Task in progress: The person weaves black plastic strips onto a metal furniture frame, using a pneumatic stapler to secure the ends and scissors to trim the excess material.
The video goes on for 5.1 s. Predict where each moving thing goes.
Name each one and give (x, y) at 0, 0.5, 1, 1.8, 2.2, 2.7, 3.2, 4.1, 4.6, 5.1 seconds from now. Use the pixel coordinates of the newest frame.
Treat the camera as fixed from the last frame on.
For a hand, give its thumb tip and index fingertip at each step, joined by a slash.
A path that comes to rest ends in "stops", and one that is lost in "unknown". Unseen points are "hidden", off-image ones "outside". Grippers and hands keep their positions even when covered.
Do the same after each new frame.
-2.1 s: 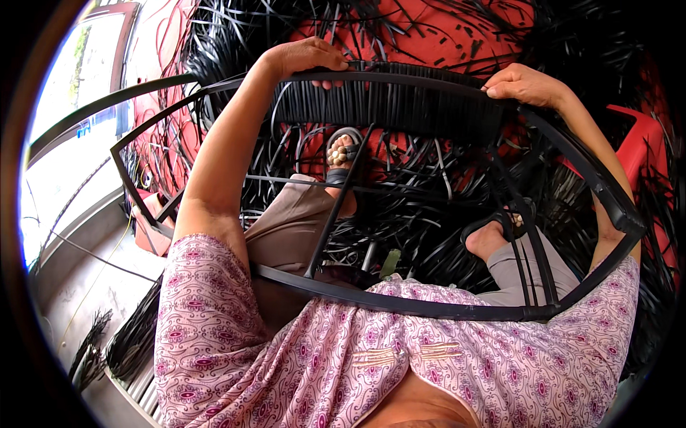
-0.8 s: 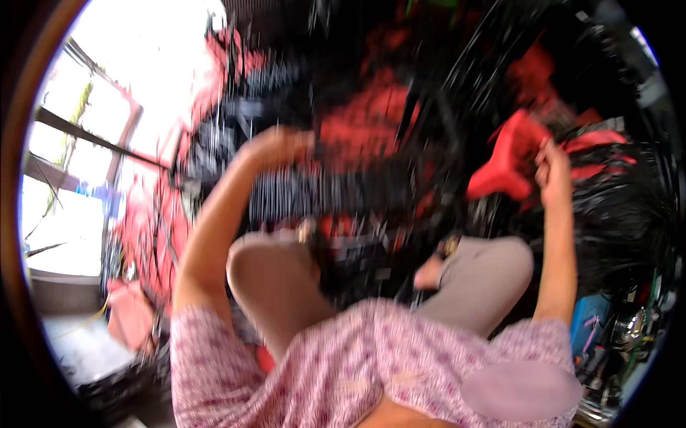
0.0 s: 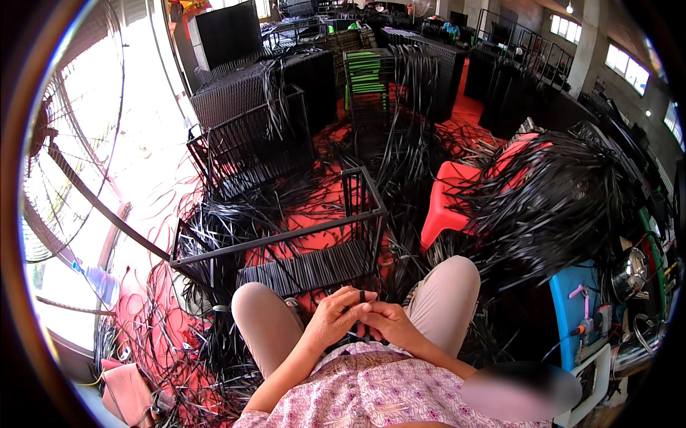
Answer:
black metal furniture frame, partly woven: (295, 251) (295, 251) (295, 251) (295, 251) (295, 251) (304, 251) (295, 254) (299, 266) stops
black plastic strip: (362, 300) (351, 325) (312, 316) (303, 325) (364, 298) (398, 308) (396, 294) (399, 275) (404, 282) (398, 275)
left hand: (366, 305)/(370, 297) (338, 300)/(341, 308) (150, 289)/(157, 271) (282, 304)/(284, 301) (355, 272)/(354, 274) (377, 216)/(370, 203) (365, 219)/(357, 208) (381, 263)/(382, 246) (378, 247)/(380, 248) (387, 254)/(376, 255)
right hand: (363, 313)/(356, 318) (361, 347)/(359, 342) (409, 308)/(407, 298) (391, 301)/(385, 269) (376, 307)/(365, 306) (405, 312)/(397, 314) (402, 294)/(393, 296) (395, 256)/(391, 260) (398, 261)/(395, 265) (395, 262)/(391, 267)

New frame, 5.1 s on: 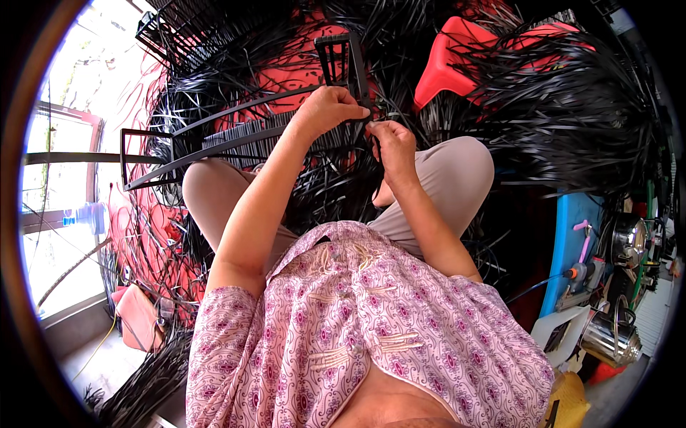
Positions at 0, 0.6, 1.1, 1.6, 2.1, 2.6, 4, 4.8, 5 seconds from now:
black metal furniture frame, partly woven: (259, 131) (255, 123) (254, 127) (262, 130) (261, 126) (249, 124) (247, 128) (277, 130) (270, 129)
right hand: (373, 124)/(368, 129) (369, 127)/(364, 133) (368, 124)/(365, 132) (370, 123)/(367, 130) (371, 124)/(369, 135) (367, 124)/(363, 131) (451, 47)/(451, 23) (524, 157)/(535, 146) (579, 200)/(591, 201)

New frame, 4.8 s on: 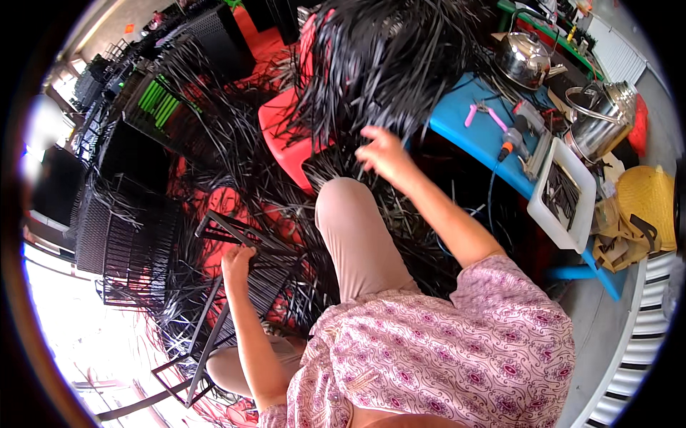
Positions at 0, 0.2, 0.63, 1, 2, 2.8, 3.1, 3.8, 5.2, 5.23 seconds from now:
black metal furniture frame, partly woven: (230, 300) (224, 303) (213, 309) (213, 315) stops
grey pneumatic stapler: (527, 131) (527, 131) (532, 127) (526, 121) (260, 228) (245, 243) (244, 242) (245, 244) (497, 100) (498, 101)
left hand: (250, 250)/(249, 257) (252, 254)/(250, 260) (255, 250)/(252, 258) (256, 253)/(253, 260) (262, 252)/(260, 255) (262, 252)/(259, 255) (262, 252)/(259, 256) (264, 252)/(260, 254) (258, 246)/(251, 255) (258, 246)/(251, 255)
right hand: (361, 151)/(364, 132) (443, 108)/(452, 93) (523, 113)/(533, 111) (514, 123)/(529, 119) (299, 227)/(303, 212) (277, 247)/(277, 239) (276, 250)/(276, 239) (275, 246)/(281, 240) (487, 97)/(499, 85) (480, 92)/(493, 78)

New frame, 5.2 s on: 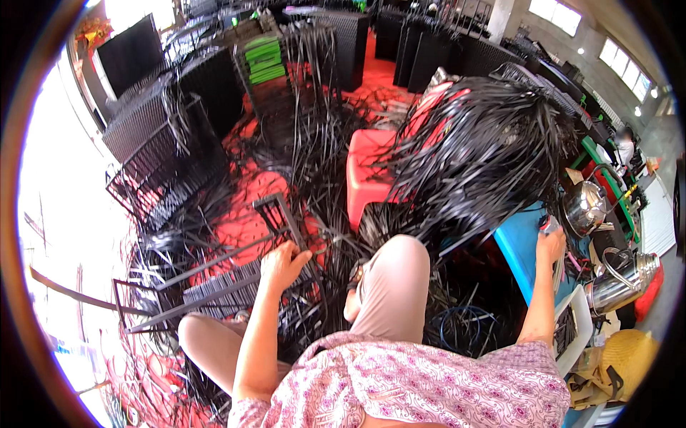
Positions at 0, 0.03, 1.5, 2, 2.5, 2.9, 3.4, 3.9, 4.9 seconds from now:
black metal furniture frame, partly woven: (223, 284) (225, 283) (208, 271) (202, 278) (196, 286) (191, 292) (192, 292) (197, 292) (225, 298)
black plastic strip: hidden hidden (292, 297) (297, 285) (306, 268) (306, 252) (306, 244) (292, 246) (294, 221)
grey pneumatic stapler: (553, 238) (554, 240) (551, 252) stops
left hand: (309, 252)/(296, 255) (310, 252)/(296, 254) (155, 194)/(161, 209) unknown
right hand: (547, 232)/(561, 226) (545, 226)/(560, 219) (297, 297)/(296, 293) (296, 284)/(298, 281) (299, 276)/(297, 276) (305, 255)/(299, 251) (304, 257)/(311, 242) (292, 249)/(290, 248) (289, 206)/(284, 206)

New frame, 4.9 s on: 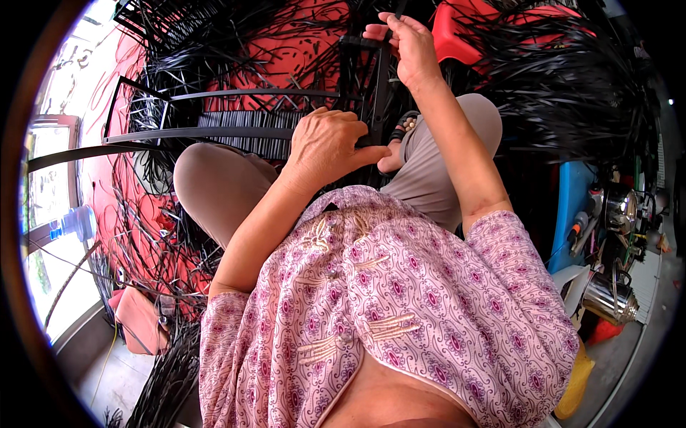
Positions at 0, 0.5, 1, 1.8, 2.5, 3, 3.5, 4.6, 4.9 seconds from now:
black metal furniture frame, partly woven: (263, 116) (243, 117) (243, 107) (245, 111) (267, 109) (272, 108) (272, 104) (267, 109) (267, 109)
black plastic strip: (388, 37) (379, 20) (410, 3) (358, 9) (351, 163) (450, 10) outside outside (363, 51)
left hand: (385, 154)/(354, 141) (381, 157)/(349, 147) (384, 157)/(352, 144) (383, 154)/(354, 139) (354, 60)/(359, 66) (377, 59)/(377, 63) (385, 67)/(386, 64) (378, 65)/(379, 63) (366, 49)/(374, 61)
right hand: (391, 17)/(380, 16) (375, 33)/(366, 39) (379, 50)/(375, 49) (362, 56)/(363, 55) (368, 115)/(369, 103) (444, 15)/(425, 12) outside (416, 2)/(397, 3) (364, 81)/(363, 74)

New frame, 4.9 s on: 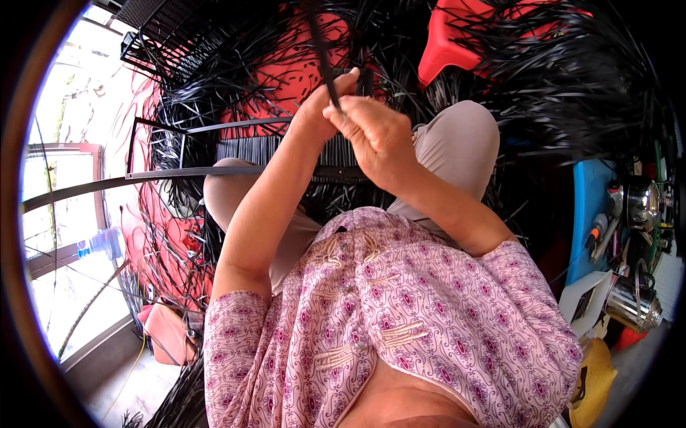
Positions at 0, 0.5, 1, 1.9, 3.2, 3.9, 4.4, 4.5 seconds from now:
black metal furniture frame, partly woven: (264, 146) (265, 147) (263, 151) (264, 149) (317, 149) (321, 149) (305, 153) (302, 151)
black plastic strip: (330, 86) (310, 169) (335, 189) (335, 188) (346, 183) (334, 186) (309, 234) (307, 233)
left hand: (350, 74)/(359, 85) (359, 83)/(369, 92) (362, 94)/(370, 100) (360, 97)/(370, 102) (355, 99)/(364, 103) (329, 118)/(341, 120) (285, 209)/(301, 201) (285, 214)/(301, 204)
right hand: (334, 116)/(334, 109) (341, 157)/(339, 148) (352, 173)/(347, 163) (351, 179)/(347, 167) (372, 81)/(356, 69) (380, 78)/(375, 75) (373, 141)/(366, 145) (373, 137)/(367, 141)

